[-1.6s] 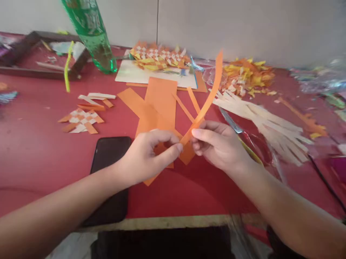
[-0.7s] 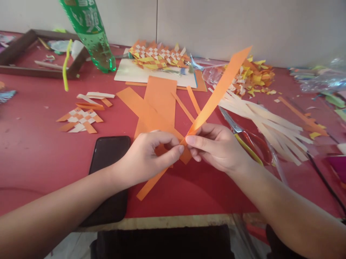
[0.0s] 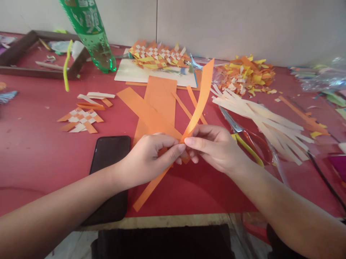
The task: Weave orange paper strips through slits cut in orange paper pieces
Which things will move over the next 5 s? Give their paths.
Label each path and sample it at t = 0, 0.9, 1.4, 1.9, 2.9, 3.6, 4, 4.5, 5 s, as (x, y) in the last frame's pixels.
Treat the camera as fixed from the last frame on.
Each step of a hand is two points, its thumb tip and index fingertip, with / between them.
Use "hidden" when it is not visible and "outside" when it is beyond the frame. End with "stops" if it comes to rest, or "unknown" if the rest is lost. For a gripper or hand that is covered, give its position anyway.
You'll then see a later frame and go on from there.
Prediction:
long orange paper strip: (182, 142) (178, 150) (175, 156) (171, 165) (168, 174) (160, 180) (161, 185) (154, 186) (150, 188)
left hand: (186, 147)/(183, 163) (184, 147)/(182, 160) (179, 147)/(179, 163) (183, 149)/(186, 163) (186, 154)/(183, 168) (182, 147)/(179, 163) (185, 149)/(183, 162) (181, 147)/(184, 161) (186, 145)/(183, 159)
right hand: (184, 140)/(188, 144) (188, 135)/(193, 138) (188, 133)/(194, 138) (183, 143)/(187, 149) (192, 131)/(199, 135) (185, 135)/(194, 141) (187, 132)/(197, 138) (185, 133)/(194, 142) (183, 136)/(190, 146)

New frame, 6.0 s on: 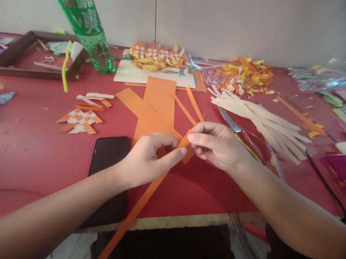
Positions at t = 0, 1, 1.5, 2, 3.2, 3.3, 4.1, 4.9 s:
long orange paper strip: (146, 197) (201, 179) (204, 194) (210, 194) (196, 173) (194, 170) (176, 139) (155, 120)
left hand: (185, 149)/(176, 162) (183, 138)/(171, 139) (185, 146)/(179, 145) (185, 149)/(181, 153) (187, 148)/(172, 151) (187, 148)/(172, 151) (190, 142)/(172, 148) (161, 115)/(154, 126)
right hand: (186, 135)/(196, 142) (178, 145)/(184, 151) (183, 139)/(184, 141) (182, 144)/(186, 146) (183, 146)/(186, 146) (183, 147)/(186, 147) (183, 146)/(188, 147) (185, 142)/(189, 145)

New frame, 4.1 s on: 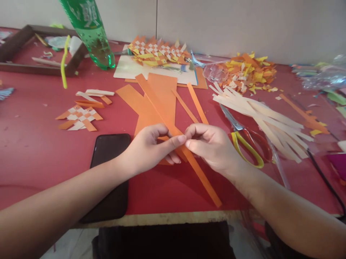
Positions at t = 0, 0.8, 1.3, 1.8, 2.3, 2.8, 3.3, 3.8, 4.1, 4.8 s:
long orange paper strip: (177, 137) (156, 117) (167, 127) (196, 148) (208, 174) (208, 192) (205, 195) (205, 173) (198, 164) (159, 120)
left hand: (191, 139)/(173, 145) (162, 112)/(155, 123) (168, 114)/(158, 129) (169, 112)/(159, 118) (176, 124)/(168, 126) (188, 145)/(179, 144) (189, 145)/(183, 146) (166, 109)/(160, 115) (189, 143)/(179, 139) (170, 119)/(166, 126)
right hand: (184, 143)/(189, 144) (186, 139)/(190, 142) (193, 126)/(191, 136) (187, 142)/(195, 158) (187, 142)/(196, 150) (185, 139)/(188, 140) (186, 142)/(192, 144) (185, 142)/(190, 144) stops

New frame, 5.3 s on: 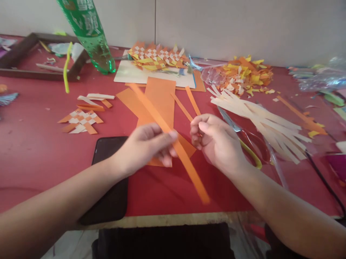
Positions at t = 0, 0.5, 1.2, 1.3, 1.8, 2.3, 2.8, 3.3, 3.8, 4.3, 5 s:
long orange paper strip: (170, 137) (203, 153) (198, 153) (197, 153) (199, 155) (206, 177) (202, 191) (198, 198) (198, 200) (198, 196) (193, 198)
left hand: (181, 132)/(172, 142) (163, 119)/(152, 105) (162, 121)/(157, 109) (162, 120)/(156, 111) (159, 120)/(154, 111) (177, 138)/(178, 140) (178, 136)/(177, 142) (182, 144)/(178, 152) (182, 143)/(179, 149) (183, 140)/(180, 149) (178, 136)/(173, 149)
right hand: (197, 125)/(194, 127) (189, 132)/(195, 147) (187, 138)/(194, 153) (186, 139)/(193, 154) (187, 140)/(195, 155) (181, 140)/(181, 150) (180, 135)/(180, 140) (181, 144)/(185, 147) (182, 144)/(187, 150) (185, 140)/(192, 148) (184, 141)/(196, 149)

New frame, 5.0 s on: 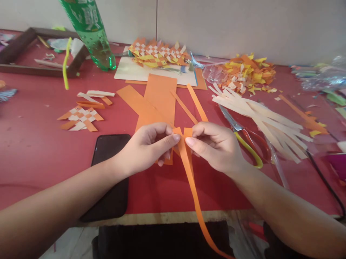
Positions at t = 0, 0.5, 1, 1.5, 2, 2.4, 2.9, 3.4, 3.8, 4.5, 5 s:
long orange paper strip: (195, 196) (191, 196) (187, 190) (185, 183) (186, 177) (187, 175) (185, 168) (186, 164) (190, 160) (195, 158) (190, 158)
left hand: (180, 134)/(174, 147) (183, 140)/(176, 151) (185, 143)/(177, 153) (182, 137)/(177, 146) (185, 142)/(179, 152) (186, 143)/(180, 154) (180, 139)/(173, 148) (185, 142)/(179, 153) (184, 137)/(181, 152) (183, 136)/(179, 149) (188, 145)/(181, 155)
right hand: (185, 139)/(197, 147) (184, 142)/(196, 151) (188, 137)/(195, 146) (189, 138)/(195, 148) (187, 143)/(193, 152) (186, 134)/(192, 147) (184, 139)/(193, 149) (186, 137)/(193, 151) (186, 133)/(195, 146) (187, 132)/(198, 145) (185, 143)/(197, 153)

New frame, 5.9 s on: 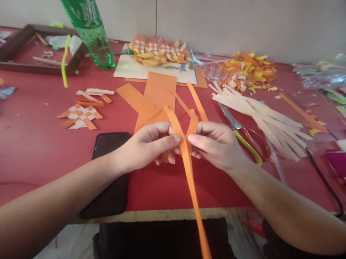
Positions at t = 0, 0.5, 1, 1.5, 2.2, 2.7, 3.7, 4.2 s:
long orange paper strip: (186, 150) (184, 145) (185, 143) (185, 139) (184, 135) stops
left hand: (184, 137)/(181, 146) (185, 142)/(184, 151) (185, 136)/(181, 150) (186, 144)/(179, 154) (186, 145)/(177, 155) (190, 146)/(182, 159) (187, 149)/(179, 167) (183, 139)/(178, 159)
right hand: (187, 135)/(193, 145) (185, 140)/(188, 147) (187, 133)/(196, 143) (184, 139)/(193, 150) (186, 145)/(193, 154) (185, 133)/(192, 146) (185, 146)/(193, 157) (187, 136)/(194, 149)

